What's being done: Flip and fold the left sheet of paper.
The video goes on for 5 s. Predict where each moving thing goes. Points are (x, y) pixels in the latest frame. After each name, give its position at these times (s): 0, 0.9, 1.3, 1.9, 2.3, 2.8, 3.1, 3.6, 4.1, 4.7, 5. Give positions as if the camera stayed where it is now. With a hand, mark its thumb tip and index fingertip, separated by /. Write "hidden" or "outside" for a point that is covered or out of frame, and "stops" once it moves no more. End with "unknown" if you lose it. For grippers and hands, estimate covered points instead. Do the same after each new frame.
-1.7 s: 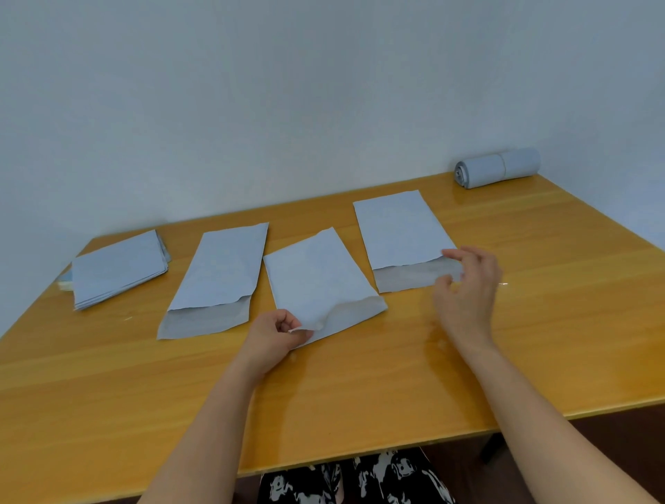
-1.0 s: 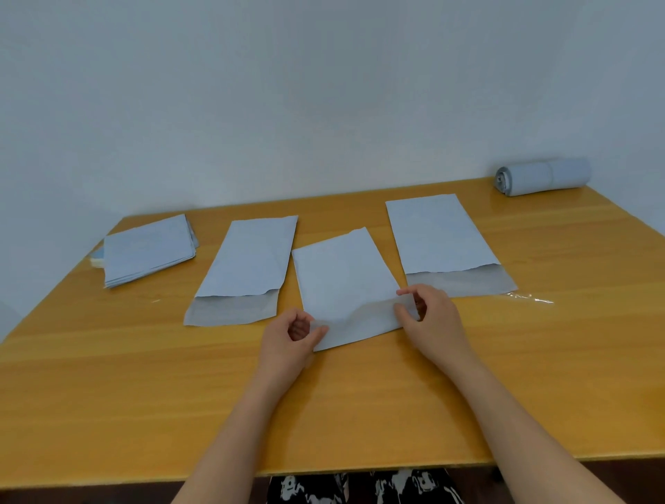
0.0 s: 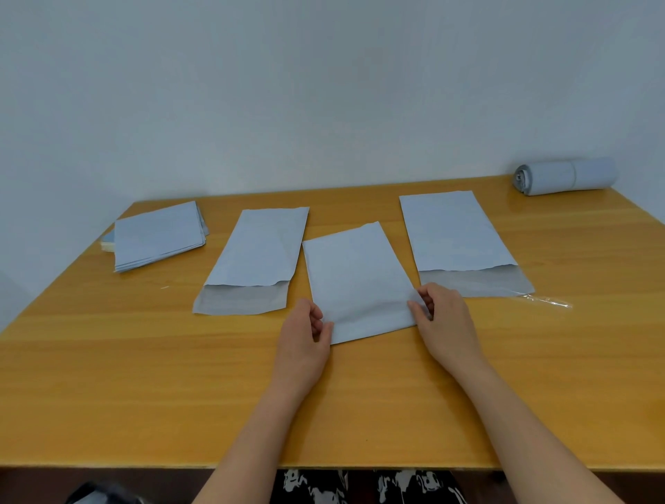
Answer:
left hand: (328, 321)/(323, 318) (324, 330)/(323, 324) (323, 342)/(335, 330) (329, 331)/(332, 314) (327, 353)/(339, 332) (328, 345)/(343, 321) (326, 357)/(341, 347) (332, 345)/(340, 315) (336, 348)/(338, 329) (347, 345)/(351, 315) (349, 347)/(350, 316)
right hand: (411, 298)/(412, 297) (412, 299)/(414, 286) (407, 291)/(411, 292) (411, 296)/(414, 281) (384, 324)/(363, 317) (364, 342)/(336, 323) (371, 359)/(355, 350) (344, 356)/(328, 321) (353, 343)/(354, 316) (356, 335)/(357, 306) (361, 338)/(366, 303)

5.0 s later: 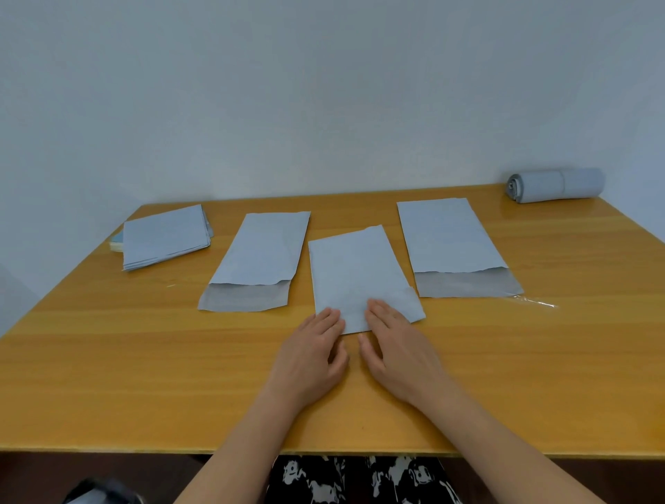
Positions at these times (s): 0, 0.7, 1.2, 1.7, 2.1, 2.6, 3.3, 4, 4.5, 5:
left hand: (346, 340)/(348, 313) (346, 341)/(345, 335) (371, 317)/(363, 289) (380, 326)/(358, 290) (382, 327)/(356, 291) (369, 330)/(337, 292) (347, 345)/(336, 310) (348, 328)/(333, 310) (364, 328)/(343, 293) (360, 324)/(319, 294)
right hand: (358, 333)/(364, 301) (387, 330)/(379, 311) (369, 334)/(362, 299) (381, 326)/(371, 294) (390, 322)/(386, 288) (391, 322)/(406, 285) (385, 337)/(383, 306) (384, 325)/(408, 293) (378, 320)/(390, 284) (374, 317)/(407, 286)

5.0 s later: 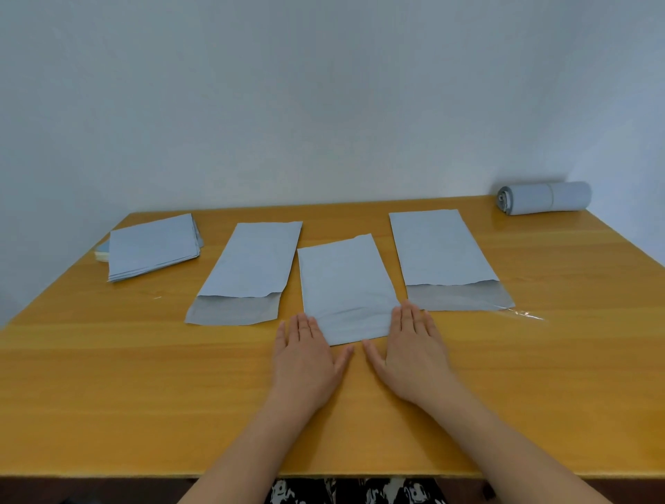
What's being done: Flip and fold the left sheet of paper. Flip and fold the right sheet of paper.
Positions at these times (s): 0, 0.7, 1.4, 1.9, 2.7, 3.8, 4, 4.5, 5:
gray plastic mailer bag: (347, 288) (349, 269) (381, 226) (329, 225) (351, 239) stops
gray plastic mailer bag: (249, 271) (249, 271) (249, 271) (249, 271) (249, 271) (269, 305) (281, 317) (285, 339) (308, 363)
left hand: (351, 339)/(310, 308) (317, 282)/(325, 282) (319, 210)/(303, 194) (343, 244)/(346, 243) (338, 281)/(332, 260) (320, 316)/(312, 317) (307, 314)/(314, 300) (313, 302)/(300, 296) (316, 310)/(293, 304)
right hand: (365, 332)/(398, 299) (416, 311)/(411, 267) (397, 242)/(399, 234) (356, 242)/(338, 251) (345, 285)/(345, 266) (352, 323)/(344, 308) (369, 318)/(358, 306) (415, 293)/(403, 288) (414, 297)/(406, 290)

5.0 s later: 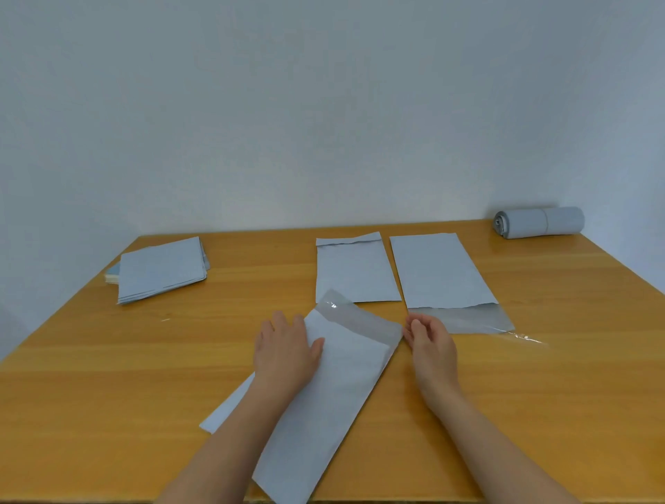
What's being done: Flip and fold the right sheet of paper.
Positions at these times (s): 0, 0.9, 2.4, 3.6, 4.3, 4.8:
gray plastic mailer bag: (312, 387) (352, 400) (355, 402) (349, 396) (347, 407) (348, 412)
left hand: (320, 333)/(297, 327) (327, 344)/(328, 325) (338, 342)/(319, 315) (317, 322)/(317, 315) (304, 329)/(300, 333) (293, 334)/(306, 331)
right hand: (415, 320)/(407, 313) (364, 341)/(365, 316) (359, 345)/(363, 323) (374, 318)/(379, 320) (383, 327)/(393, 334) (400, 332)/(381, 333)

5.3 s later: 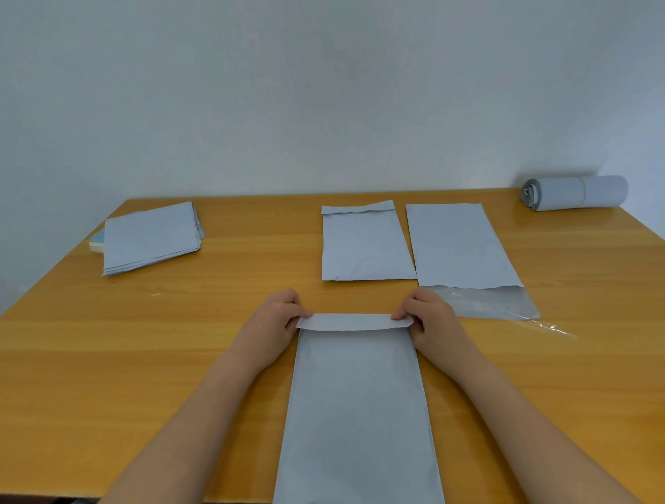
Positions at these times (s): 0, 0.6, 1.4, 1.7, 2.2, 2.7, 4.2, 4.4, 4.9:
gray plastic mailer bag: (359, 408) (359, 408) (361, 410) (366, 411) (365, 411) (378, 401) stops
left hand: (297, 312)/(311, 308) (322, 308)/(292, 333) (328, 324)/(301, 336) (330, 327)/(302, 340) (330, 329)/(300, 340) (331, 326)/(305, 340) (351, 342)/(346, 307) stops
right hand: (418, 322)/(398, 321) (418, 320)/(392, 316) (406, 320)/(422, 334) (408, 315)/(421, 328) (401, 304)/(411, 321) (396, 285)/(403, 294) (421, 289)/(419, 292) (408, 292)/(416, 298) (403, 305)/(408, 296)

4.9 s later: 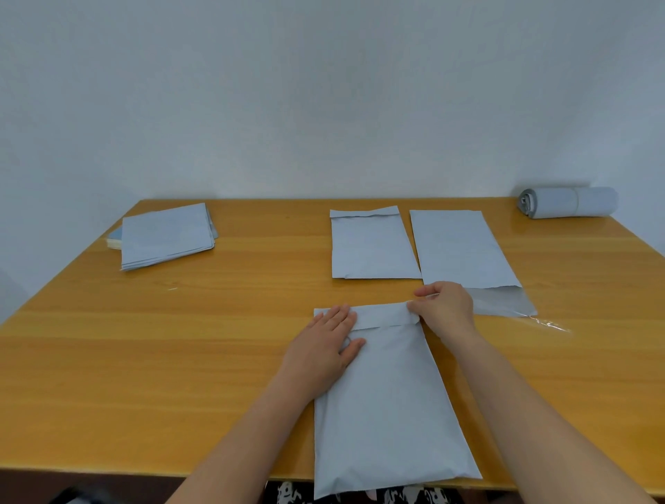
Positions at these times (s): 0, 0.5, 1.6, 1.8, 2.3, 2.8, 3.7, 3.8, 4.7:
left hand: (361, 334)/(356, 302) (361, 332)/(352, 300) (346, 329)/(335, 322) (336, 323)/(328, 330) (328, 322)/(324, 323) (335, 325)/(328, 309) (367, 331)/(346, 302) (367, 331)/(348, 302) (371, 337)/(348, 302)
right hand: (409, 302)/(414, 294) (412, 307)/(415, 300) (352, 314)/(341, 306) (348, 317)/(338, 307) (353, 324)/(328, 300) (355, 321)/(337, 296) (368, 326)/(358, 301) (368, 327)/(359, 299) (381, 331)/(399, 298)

